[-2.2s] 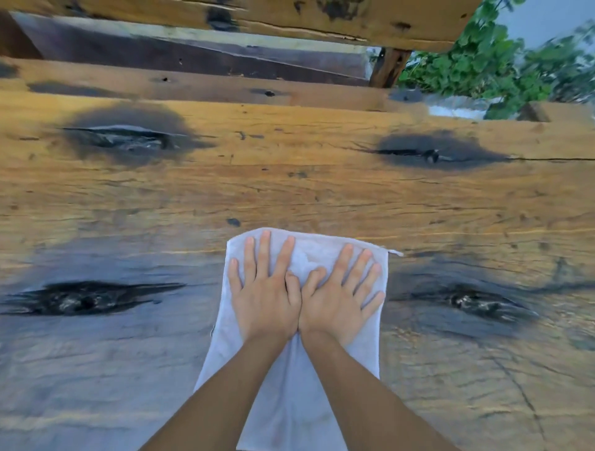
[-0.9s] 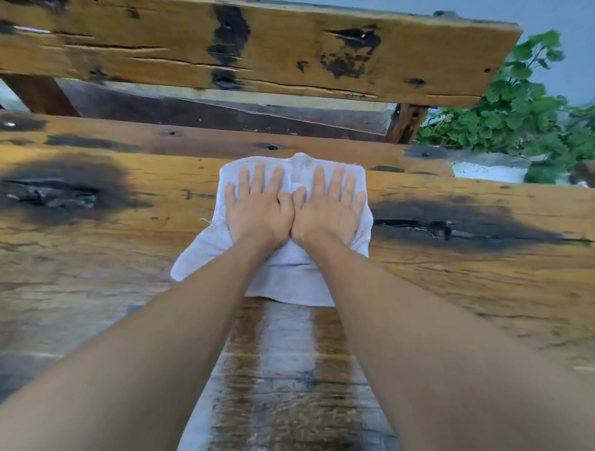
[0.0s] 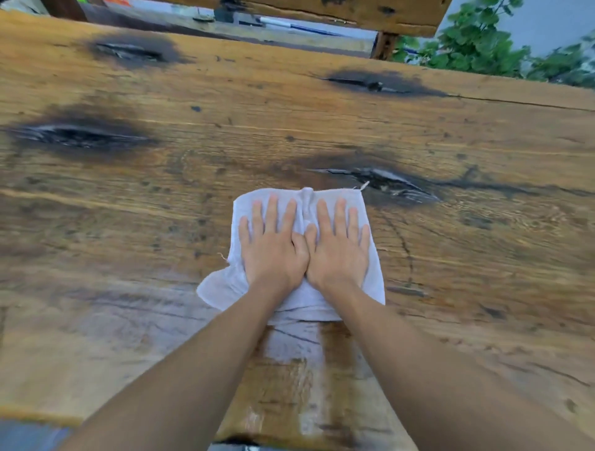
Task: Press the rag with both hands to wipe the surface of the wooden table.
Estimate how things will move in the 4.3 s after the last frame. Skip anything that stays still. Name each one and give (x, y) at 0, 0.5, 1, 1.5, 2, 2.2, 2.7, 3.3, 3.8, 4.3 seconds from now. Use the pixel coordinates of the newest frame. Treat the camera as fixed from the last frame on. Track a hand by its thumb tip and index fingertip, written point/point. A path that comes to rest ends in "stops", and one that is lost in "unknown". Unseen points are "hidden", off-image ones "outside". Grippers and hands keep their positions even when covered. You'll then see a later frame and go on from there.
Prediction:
white cloth rag: (299, 257) (343, 388) (349, 367) (359, 256) (369, 180) (371, 153) (369, 108) (373, 104) (402, 173) (457, 334)
left hand: (298, 229)/(288, 200) (330, 373)/(319, 322) (333, 321)/(322, 280) (348, 204)/(340, 178) (364, 135)/(351, 115) (369, 109)/(354, 89) (369, 61)/(355, 49) (385, 77)/(369, 70) (415, 158)/(397, 141) (481, 314)/(439, 278)
right hand: (314, 227)/(325, 202) (375, 373)/(401, 333) (377, 324)/(404, 304) (384, 209)/(411, 197) (386, 138)/(409, 124) (387, 111)/(409, 97) (385, 61)/(397, 53) (389, 79)/(407, 70) (416, 160)/(436, 141) (466, 303)/(497, 274)

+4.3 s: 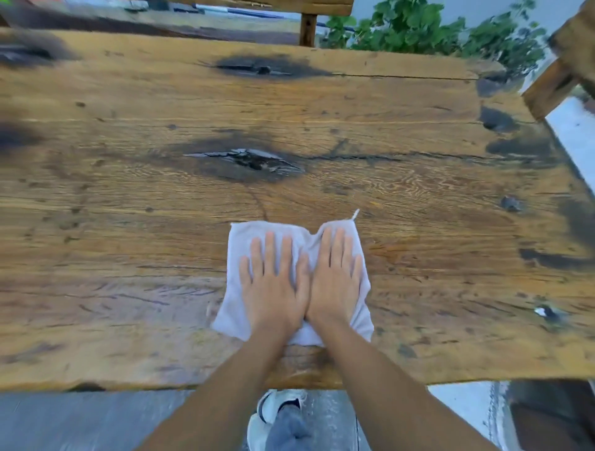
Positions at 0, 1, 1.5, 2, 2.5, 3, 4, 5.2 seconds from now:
white cloth rag: (296, 284) (320, 278) (330, 183) (333, 122) (337, 96) (337, 90) (379, 232) (424, 297)
left hand: (303, 264)/(284, 239) (313, 231)/(306, 205) (323, 138)/(318, 118) (326, 84)/(321, 66) (330, 51)/(322, 49) (335, 55)/(328, 44) (380, 211)/(371, 187) (411, 264)/(398, 239)
right hand: (310, 258)/(336, 231) (341, 231)/(375, 214) (348, 143)/(376, 129) (347, 85)/(370, 73) (347, 49)/(360, 50) (350, 55)/(362, 46) (394, 205)/(405, 183) (448, 258)/(470, 242)

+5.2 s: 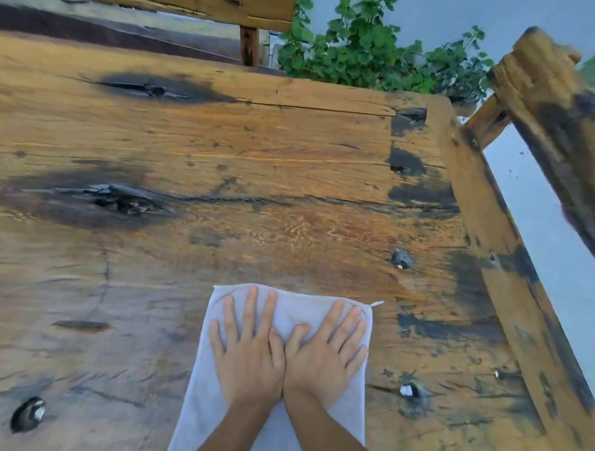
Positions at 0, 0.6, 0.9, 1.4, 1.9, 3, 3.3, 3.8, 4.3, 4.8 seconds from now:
white cloth rag: (277, 374) (299, 252) (308, 203) (318, 147) (318, 127) (341, 181) (358, 248) (408, 413) (413, 413) (401, 355)
left hand: (272, 333)/(267, 299) (290, 212)/(285, 188) (299, 168)/(293, 145) (309, 104)/(303, 85) (311, 79)/(302, 79) (359, 160)/(346, 146) (380, 228)/(359, 206) (424, 386)/(398, 346) (404, 384)/(387, 344) (392, 305)/(379, 276)
right hand: (309, 328)/(342, 306) (323, 210)/(349, 194) (328, 165)/(351, 152) (334, 105)/(352, 93) (333, 81)/(342, 78) (350, 166)/(367, 146) (370, 228)/(386, 205) (431, 381)/(447, 348) (429, 378)/(449, 351) (420, 305)/(442, 287)

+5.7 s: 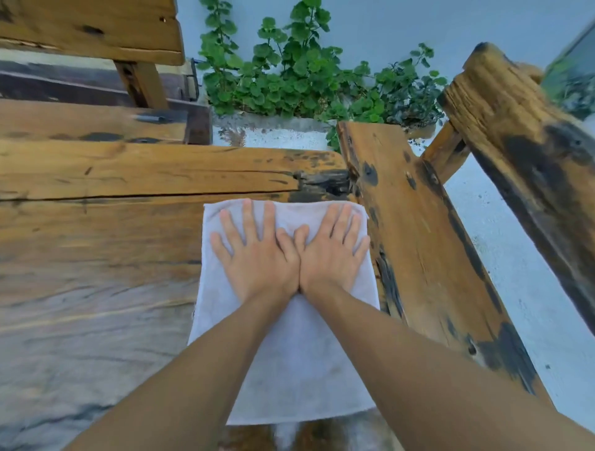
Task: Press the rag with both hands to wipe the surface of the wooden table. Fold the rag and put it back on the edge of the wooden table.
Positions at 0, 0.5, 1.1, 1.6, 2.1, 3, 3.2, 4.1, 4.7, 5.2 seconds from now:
white cloth rag: (288, 307) (293, 219) (292, 209) (297, 233) (316, 379) outside outside outside hidden hidden
left hand: (277, 232)/(265, 203) (293, 148)/(273, 141) (295, 143)/(273, 143) (318, 201)/(298, 180) (359, 371)/(333, 324) outside outside outside unknown
right hand: (308, 228)/(340, 206) (310, 147)/(326, 148) (311, 144)/(322, 145) (328, 196)/(356, 179) (369, 345)/(404, 317) outside outside outside unknown

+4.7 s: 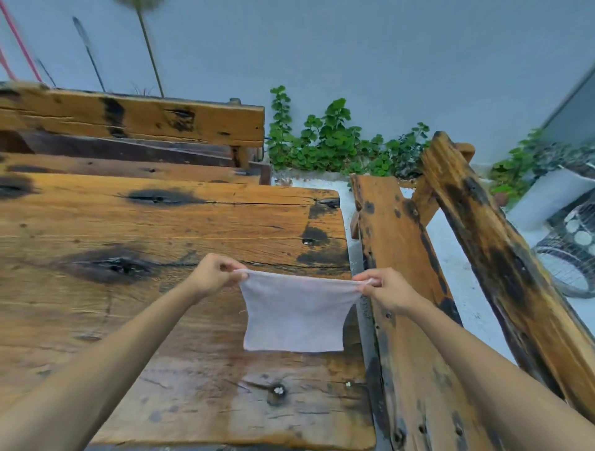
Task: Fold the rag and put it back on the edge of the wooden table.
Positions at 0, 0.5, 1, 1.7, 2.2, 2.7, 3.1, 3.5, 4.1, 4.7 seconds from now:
white cloth rag: (297, 309) (256, 297) (230, 371) (248, 342) (248, 340) (256, 340) (280, 338) (256, 347) (262, 346) (242, 340)
left hand: (246, 278)/(247, 279) (199, 305)/(203, 299) (152, 420)/(157, 418) (213, 310)/(204, 303) (299, 374)/(284, 365) (309, 359)/(303, 364) (320, 352)/(316, 361) (225, 377)/(224, 384) (251, 355)/(241, 366) (232, 346)/(232, 350)
right hand: (358, 285)/(352, 281) (316, 315)/(311, 313) (290, 431)/(286, 428) (294, 323)/(310, 312) (291, 326)/(296, 331) (302, 326)/(304, 323) (321, 316)/(323, 312) (250, 320)/(252, 319) (269, 352)/(275, 355) (255, 337)/(249, 337)

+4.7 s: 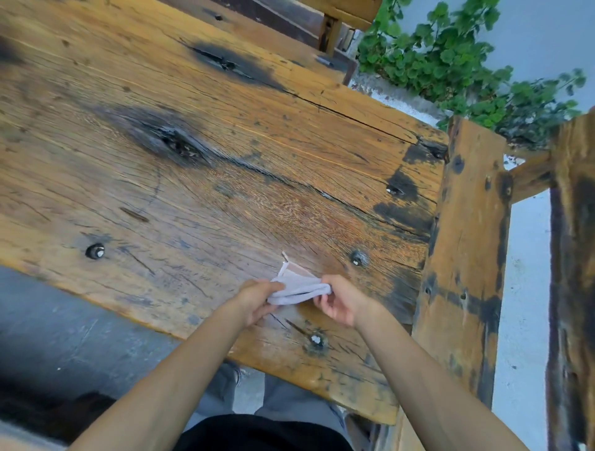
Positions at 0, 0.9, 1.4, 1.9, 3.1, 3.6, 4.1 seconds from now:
white cloth rag: (297, 285) outside outside outside outside outside outside
left hand: (285, 286)/(281, 287) outside outside outside outside outside outside
right hand: (315, 289)/(308, 286) outside outside outside outside outside outside

